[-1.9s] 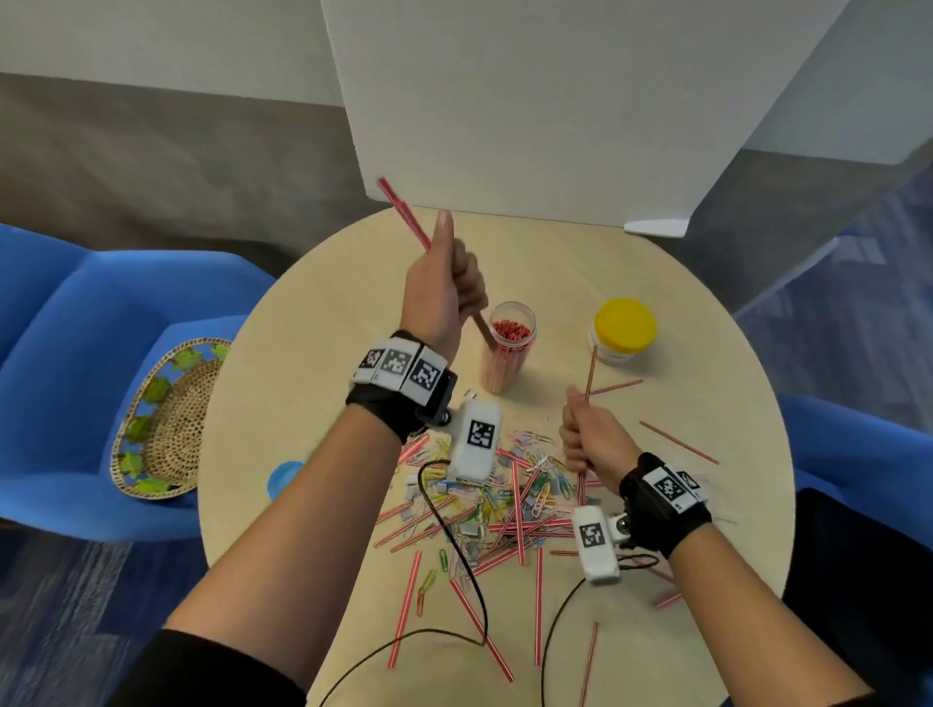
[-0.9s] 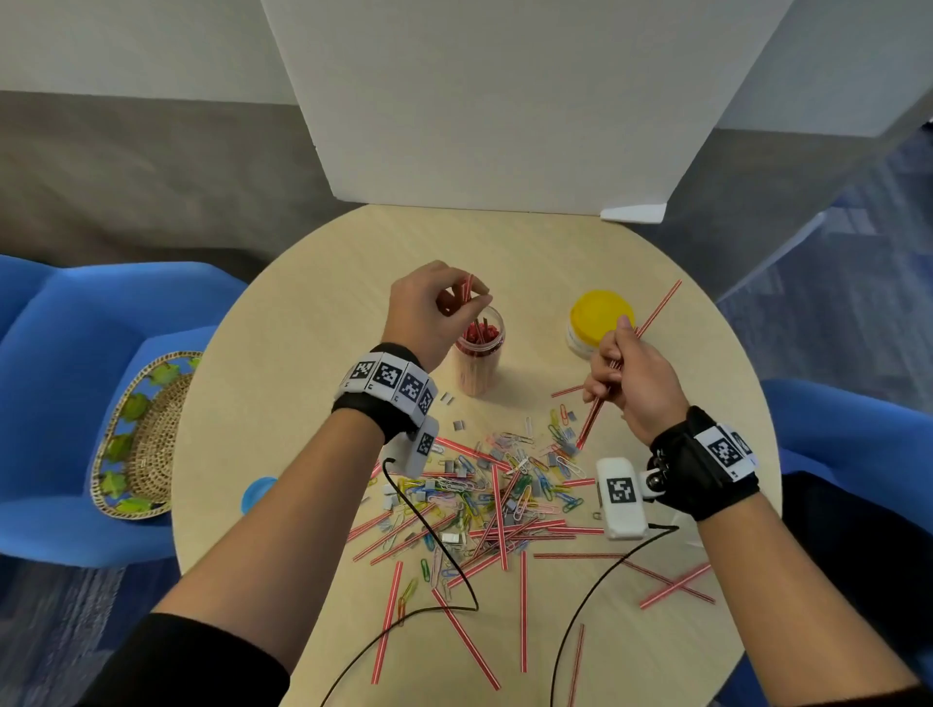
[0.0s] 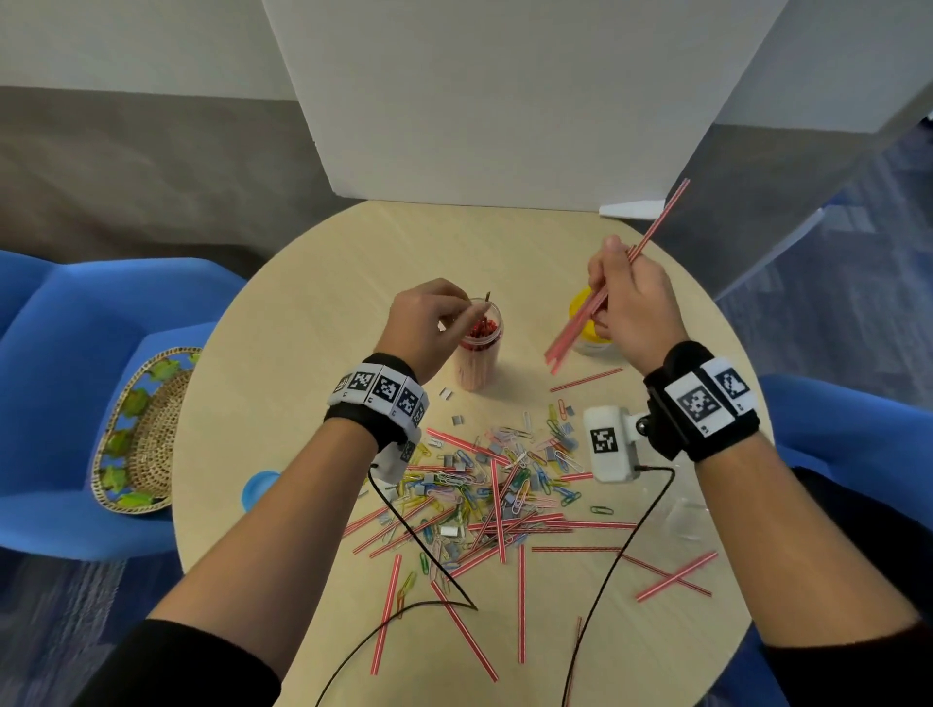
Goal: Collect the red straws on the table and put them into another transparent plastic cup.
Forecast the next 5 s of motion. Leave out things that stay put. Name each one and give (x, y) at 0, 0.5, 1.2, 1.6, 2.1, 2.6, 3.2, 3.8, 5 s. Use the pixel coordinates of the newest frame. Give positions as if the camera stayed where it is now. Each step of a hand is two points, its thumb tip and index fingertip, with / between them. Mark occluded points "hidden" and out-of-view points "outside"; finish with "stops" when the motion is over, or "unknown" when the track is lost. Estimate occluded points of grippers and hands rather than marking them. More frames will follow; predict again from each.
bunch of red straws: (612, 280) (484, 305) (470, 318) (468, 308) (467, 331) (464, 328) hidden hidden hidden
bunch of red straws: hidden hidden hidden hidden hidden hidden hidden (481, 437) (560, 511)
left hand: (481, 303)/(476, 315) (375, 413)/(348, 379) (375, 431)/(340, 387) (377, 433)/(340, 390) (377, 432)/(340, 394) (376, 432)/(339, 391) (377, 462)/(372, 458) (379, 463)/(372, 452) (479, 626)/(484, 605)
right hand: (610, 234)/(593, 284) (470, 286)/(477, 296) (467, 317)/(472, 314) (468, 312)/(475, 311) (476, 319)/(462, 324) (475, 317)/(462, 320) (462, 442)/(459, 442) (469, 423)/(463, 419) (572, 524)/(574, 531)

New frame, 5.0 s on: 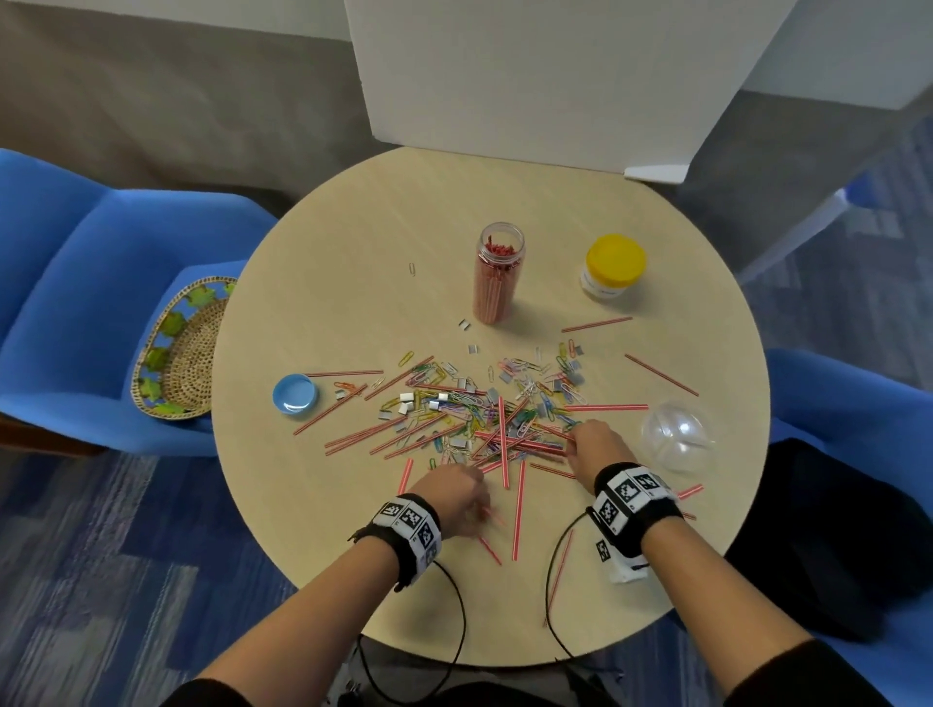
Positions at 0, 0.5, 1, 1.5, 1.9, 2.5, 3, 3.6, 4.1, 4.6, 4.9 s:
bunch of red straws: (478, 525) (496, 453) (490, 430) (480, 401) (491, 415) (488, 446) (496, 427) (489, 449) (493, 446) (480, 423) (458, 410)
bunch of red straws: (561, 434) (582, 435) (613, 390) (590, 389) (613, 336) (588, 312) (583, 310) (573, 447) (559, 466) (535, 466) (507, 472)
left hand: (479, 521)/(485, 507) (516, 456)/(486, 420) (499, 440)/(489, 437) (484, 417)/(489, 423) (491, 416)/(496, 432) (510, 454)/(483, 450) (496, 429)/(488, 423) (502, 465)/(484, 442) (486, 452)/(479, 460) (476, 433)/(467, 430) (468, 421)/(471, 421)
right hand: (571, 446)/(572, 452) (583, 435)/(574, 440) (618, 409)/(607, 397) (600, 393)/(604, 396) (601, 328)/(615, 356) (595, 323)/(592, 322) (588, 314)/(592, 317) (573, 479)/(574, 473) (569, 470)/(568, 465) (513, 489)/(544, 494) (514, 481)/(526, 482)

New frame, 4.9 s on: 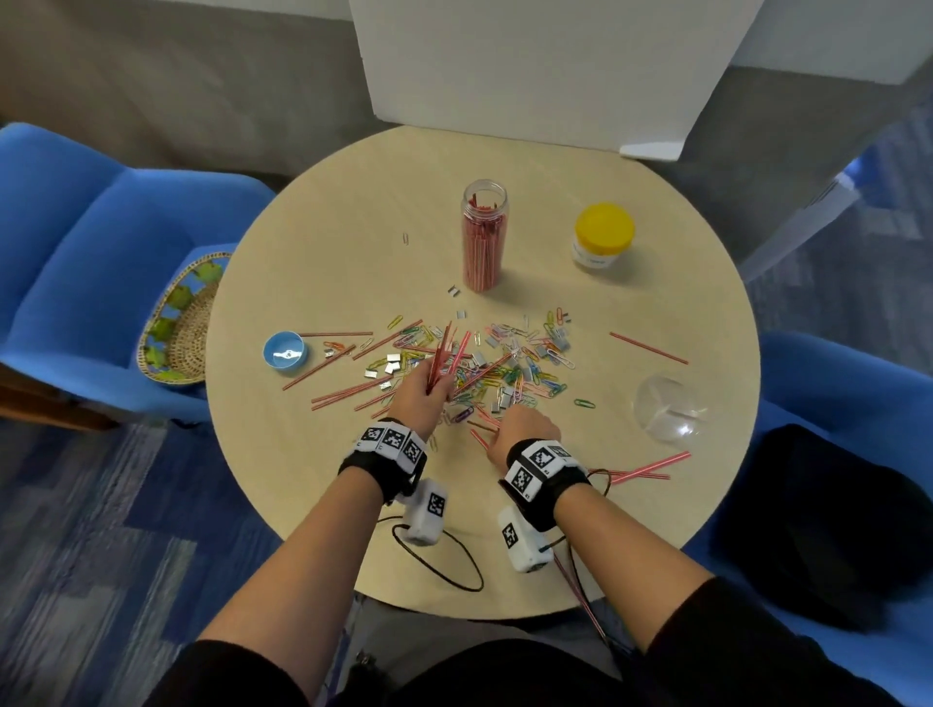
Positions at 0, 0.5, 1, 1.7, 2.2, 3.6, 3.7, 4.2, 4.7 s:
bunch of red straws: (440, 364) (422, 371) (437, 358) (477, 355) (471, 340) (515, 487) (502, 459) (412, 268) (403, 202)
bunch of red straws: (488, 430) (490, 439) (551, 394) (629, 437) (615, 460) (636, 310) (629, 316) (627, 295) (646, 245)
left hand: (449, 375)/(453, 376) (429, 334)/(423, 371) (453, 362)/(455, 351) (481, 371)/(475, 365) (477, 346)/(469, 354) (517, 472)/(518, 470) (503, 449)/(505, 444) (424, 260)/(433, 274) (413, 188)/(429, 185)
right hand: (495, 438)/(506, 440) (514, 446)/(497, 428) (540, 375)/(527, 375) (642, 476)/(630, 457) (623, 463)/(626, 463) (635, 330)/(635, 333) (633, 335)/(639, 337) (625, 303)/(630, 308) (629, 244)/(628, 264)

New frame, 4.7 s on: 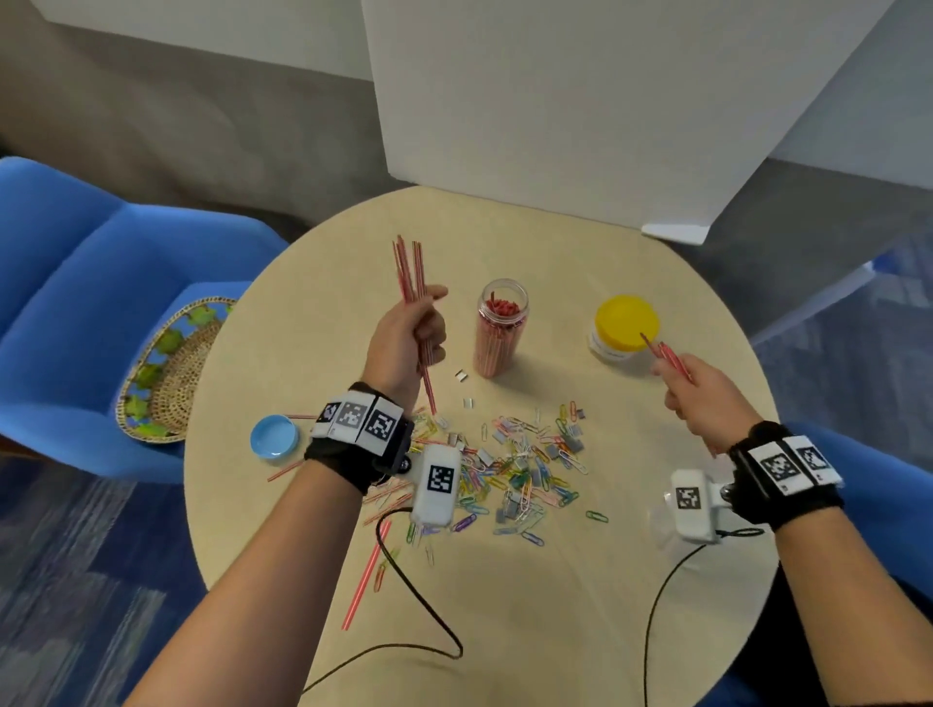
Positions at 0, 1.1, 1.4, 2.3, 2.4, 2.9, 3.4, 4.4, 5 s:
bunch of red straws: (415, 313) (499, 240) (496, 262) (499, 288) (497, 285) (511, 303) hidden hidden hidden
bunch of red straws: (676, 364) (659, 364) (660, 343) (652, 326) (650, 325) (660, 328) (620, 218) (501, 294) (498, 306)
left hand: (428, 297)/(446, 298) (519, 226)/(519, 266) (518, 246)/(510, 280) (504, 262)/(511, 240) (501, 250)/(509, 236) (507, 288)/(514, 281) (422, 287)/(412, 272) (391, 373)/(359, 339) (390, 374)/(358, 340)
right hand: (659, 362)/(655, 380) (643, 324)/(630, 344) (646, 299)/(634, 323) (636, 283)/(623, 309) (635, 283)/(622, 307) (645, 288)/(632, 312) (628, 168)/(609, 215) (506, 278)/(502, 281) (507, 296)/(493, 299)

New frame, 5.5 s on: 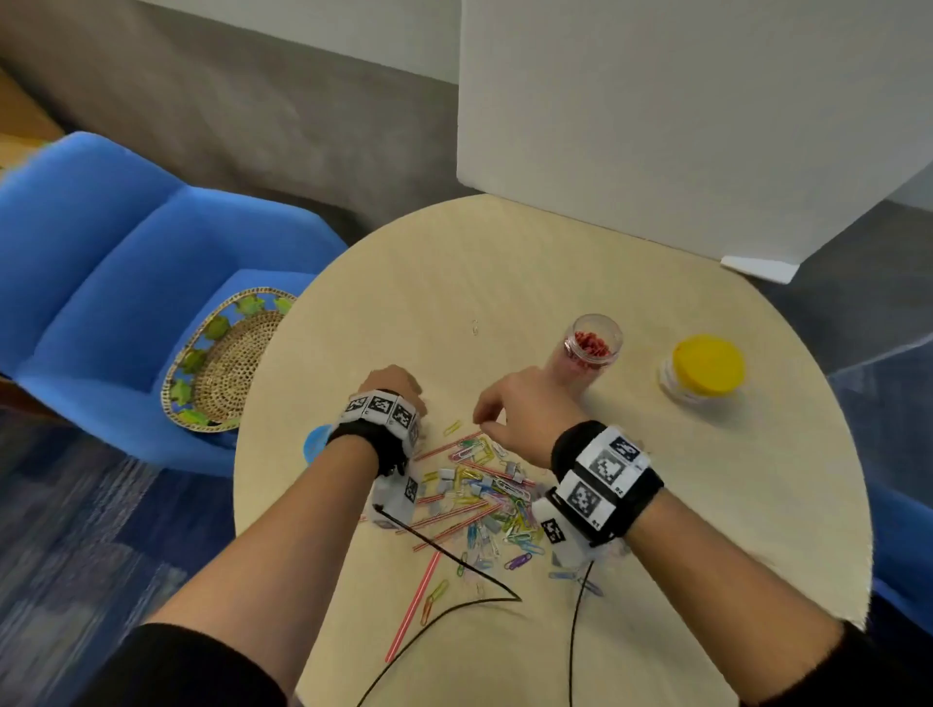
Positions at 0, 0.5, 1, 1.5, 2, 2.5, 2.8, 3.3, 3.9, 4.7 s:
bunch of red straws: hidden hidden (413, 444) (402, 387) (383, 438) (398, 420) (405, 421) (407, 476) (406, 493) (395, 486)
bunch of red straws: hidden hidden (450, 420) (434, 446) (450, 459) (441, 500) (439, 505) (469, 482) (450, 505) (472, 450)
left hand: (423, 406)/(414, 393) (391, 445)/(398, 442) (403, 429)/(395, 430) (407, 388)/(405, 370) (368, 449)/(373, 426) (389, 430)/(385, 434) (385, 426)/(386, 422) (409, 491)/(405, 481) (390, 493)/(387, 497) (394, 502)/(394, 500)
right hand: (485, 421)/(476, 421) (491, 456)/(490, 456) (473, 432)/(463, 425) (438, 438)/(444, 438) (459, 471)/(442, 452) (449, 535)/(440, 508) (449, 515)/(452, 511) (472, 507)/(468, 474) (466, 513)/(467, 515) (475, 469)/(477, 456)

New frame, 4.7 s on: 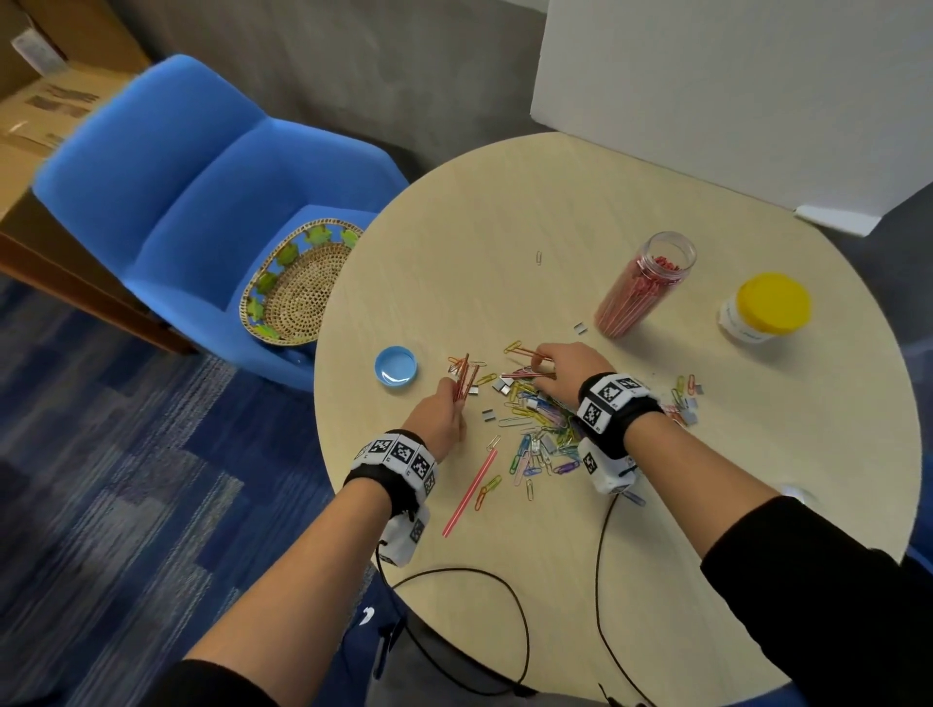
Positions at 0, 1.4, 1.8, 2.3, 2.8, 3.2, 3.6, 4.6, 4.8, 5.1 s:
bunch of red straws: (462, 386) (505, 357) (581, 209) (672, 179) (660, 226) (662, 228) (676, 255) hidden hidden hidden
bunch of red straws: (534, 363) (729, 337) (754, 297) (758, 279) (782, 276) (799, 260) (864, 196) (698, 236) (670, 256) (673, 247)
left hand: (461, 399)/(459, 399) (495, 367)/(497, 363) (592, 175)/(594, 207) (686, 164)/(694, 189) (687, 229)/(670, 224) (686, 232)/(683, 212) (697, 222)/(677, 235) (523, 336)/(505, 282) stops
right hand: (536, 379)/(537, 369) (719, 335)/(700, 366) (741, 302)/(728, 328) (744, 286)/(727, 312) (779, 252)/(756, 286) (794, 240)/(774, 273) (859, 171)/(822, 205) (678, 237)/(683, 235) (664, 254)/(659, 257) (672, 241)/(665, 240)

